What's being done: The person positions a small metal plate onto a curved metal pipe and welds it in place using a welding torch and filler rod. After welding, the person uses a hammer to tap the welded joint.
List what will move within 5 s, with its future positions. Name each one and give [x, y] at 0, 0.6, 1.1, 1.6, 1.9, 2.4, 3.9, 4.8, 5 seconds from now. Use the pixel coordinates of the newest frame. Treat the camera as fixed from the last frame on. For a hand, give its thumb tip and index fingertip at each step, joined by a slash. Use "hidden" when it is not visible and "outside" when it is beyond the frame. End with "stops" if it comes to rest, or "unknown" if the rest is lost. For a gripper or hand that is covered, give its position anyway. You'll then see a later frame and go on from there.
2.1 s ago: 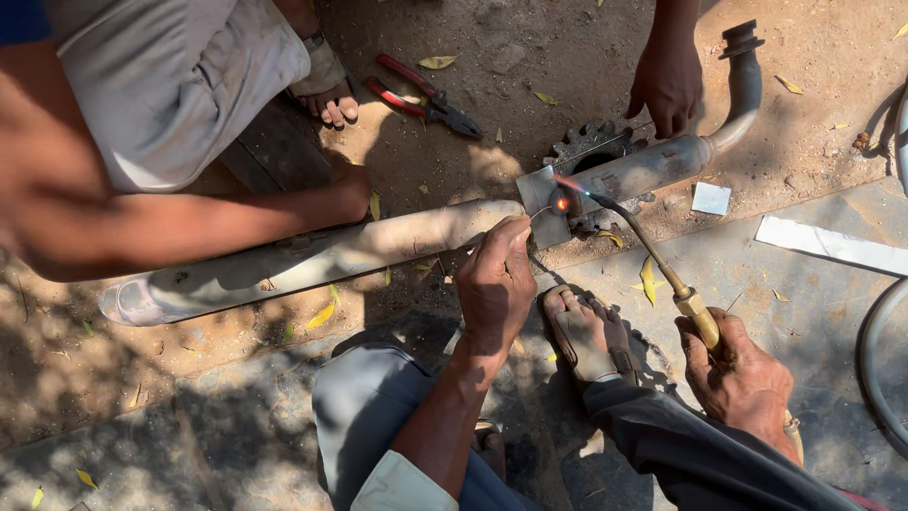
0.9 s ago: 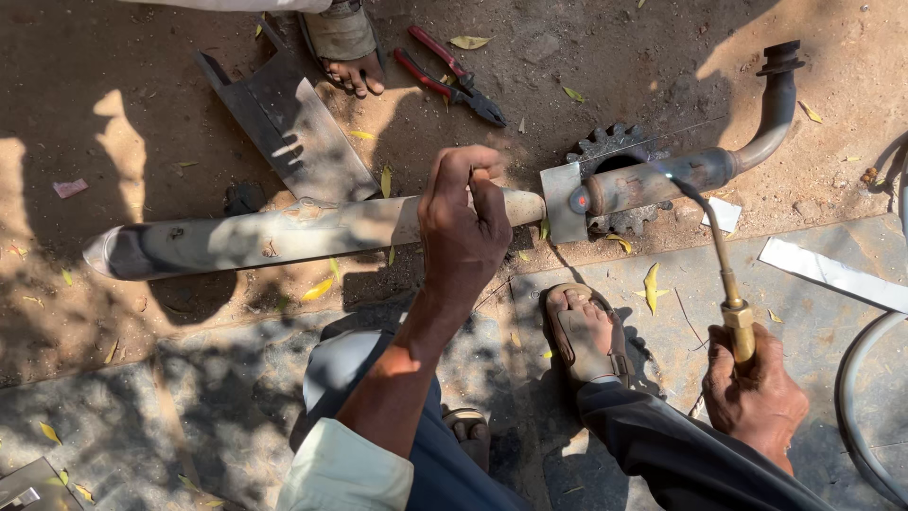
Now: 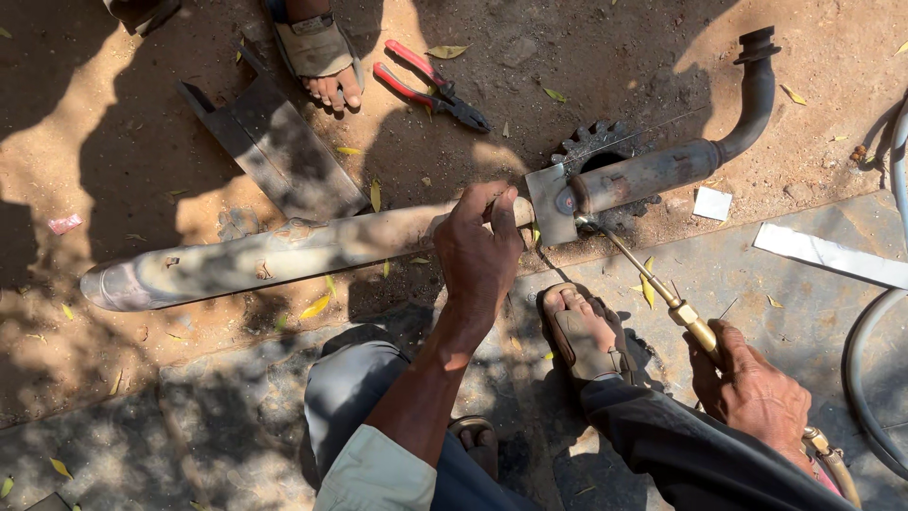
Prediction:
brass gas welding torch: [678, 308] [666, 308] [666, 307] [669, 309] [676, 307] [861, 386] [662, 276] [655, 285] [654, 284]
left hand: [511, 191]/[503, 188] [519, 186]/[512, 184] [519, 190]/[515, 188] [519, 192]/[515, 188] [513, 193]/[512, 192] [584, 302]/[586, 284] [675, 298]/[669, 293] [638, 262]/[645, 272] [634, 259]/[643, 264]
right hand: [695, 353]/[711, 328] [709, 376]/[707, 324] [715, 380]/[706, 321] [714, 378]/[704, 325] [707, 367]/[712, 324] [787, 337]/[765, 320] [665, 327]/[679, 325] [663, 327]/[679, 315] [672, 331]/[664, 306]

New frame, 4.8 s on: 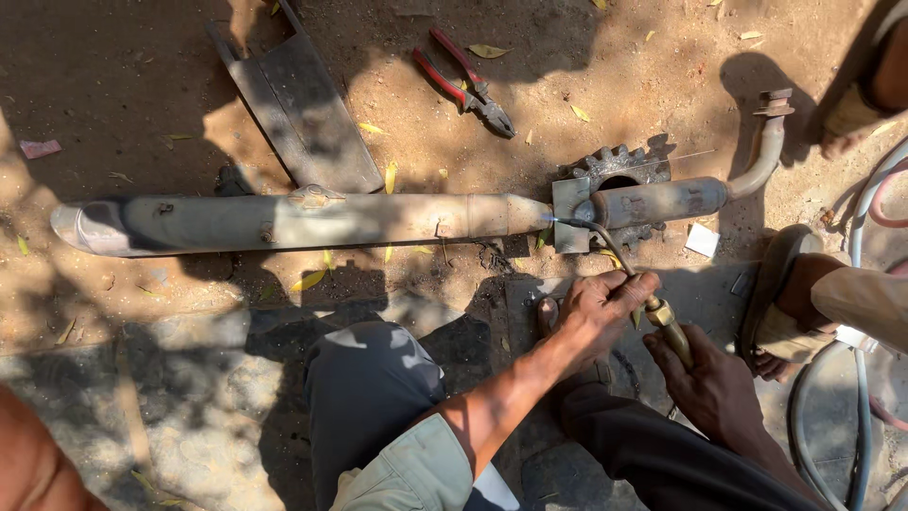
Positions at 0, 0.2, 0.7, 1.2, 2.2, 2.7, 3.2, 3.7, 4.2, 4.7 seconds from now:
brass gas welding torch: [655, 305] [656, 304] [679, 302] [663, 306] [658, 303] [651, 301] stops
left hand: [653, 281]/[649, 292] [651, 278]/[651, 284] [645, 296]/[623, 280] [530, 222]/[533, 206] [560, 219]/[569, 198] [560, 228]/[565, 206] [554, 228]/[562, 205] [560, 227]/[563, 205] [547, 216]/[551, 196] [481, 252]/[475, 240]
right hand: [654, 347]/[667, 337] [661, 352]/[656, 326] [676, 341]/[698, 320] [677, 355]/[686, 329] [669, 348]/[681, 319] [660, 349]/[670, 327] [663, 346]/[677, 358] [653, 353]/[672, 341] [653, 347]/[675, 351] [654, 340]/[669, 323]

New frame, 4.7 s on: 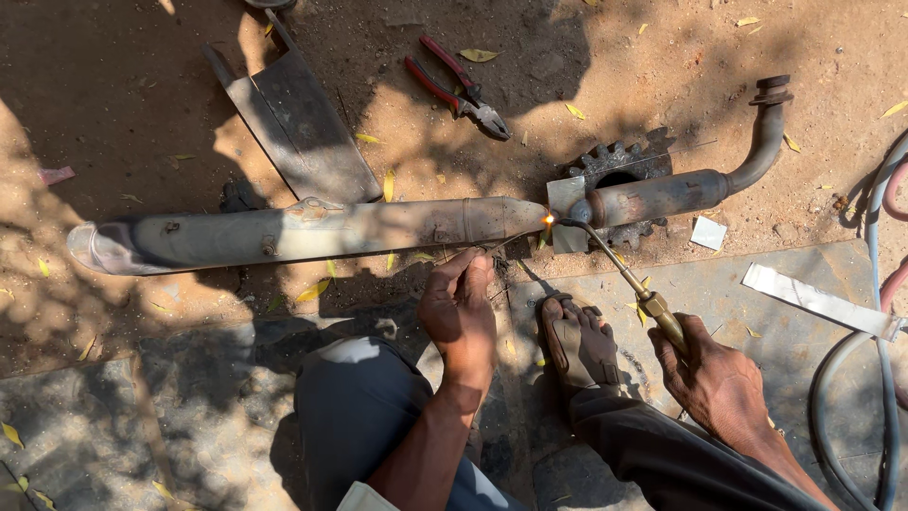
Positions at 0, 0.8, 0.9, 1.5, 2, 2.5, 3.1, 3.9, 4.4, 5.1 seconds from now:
left hand: [479, 264]/[473, 253] [486, 256]/[482, 252] [487, 255]/[482, 250] [489, 255]/[485, 249] [494, 256]/[492, 251] [494, 256]/[492, 247] [497, 253]/[494, 247] [499, 258]/[496, 252] [501, 257]/[498, 250] [503, 258]/[503, 251]

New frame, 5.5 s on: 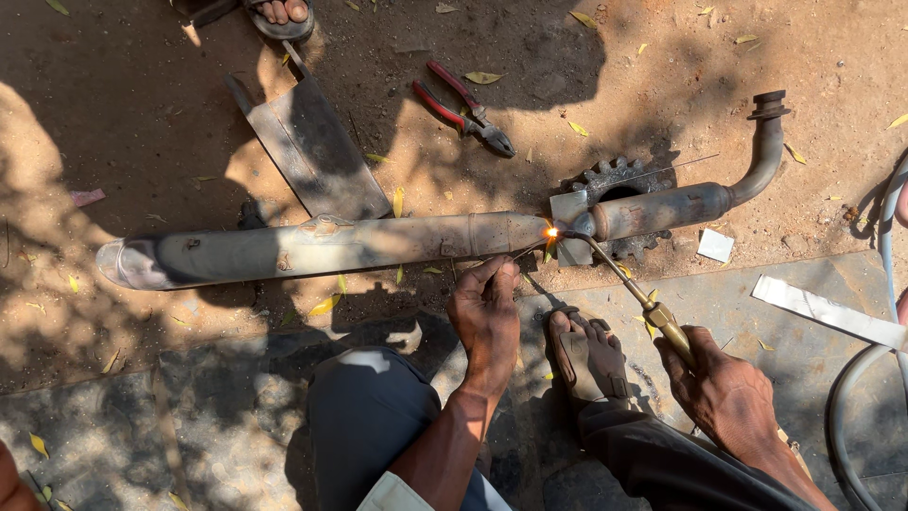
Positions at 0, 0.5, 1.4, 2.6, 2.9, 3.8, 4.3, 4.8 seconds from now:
brass gas welding torch: [655, 312] [655, 311] [654, 315] [650, 314] [648, 313] [648, 318] [671, 334] [665, 329]
thin filler rod: [531, 248] [530, 248] [530, 248] [524, 248] [522, 252] [526, 243] [557, 252] [557, 248]
left hand: [509, 268]/[511, 260] [508, 267]/[505, 261] [510, 264]/[509, 260] [500, 265]/[499, 257] [495, 263]/[488, 247] [502, 261]/[497, 257] [545, 273]/[542, 267] [545, 271]/[540, 265]
right hand: [665, 356]/[679, 346] [670, 359]/[682, 347] [672, 364]/[671, 354] [655, 355]/[671, 342] [682, 339]/[661, 341] [661, 362]/[673, 341] [670, 364]/[687, 354] [664, 366]/[679, 354]

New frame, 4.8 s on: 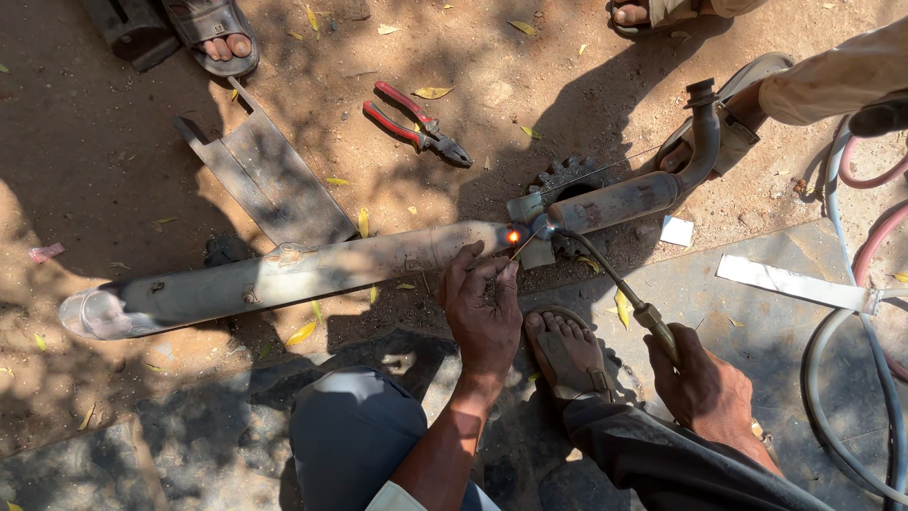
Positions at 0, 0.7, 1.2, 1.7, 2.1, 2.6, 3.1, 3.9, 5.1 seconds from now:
thin filler rod: [522, 247] [528, 248] [531, 256] [534, 257] [542, 260] [531, 248] stops
left hand: [513, 271]/[508, 266] [520, 275]/[515, 268] [525, 280]/[520, 274] [528, 281]/[524, 268] [536, 287]/[532, 278] [525, 280]/[517, 271] stops

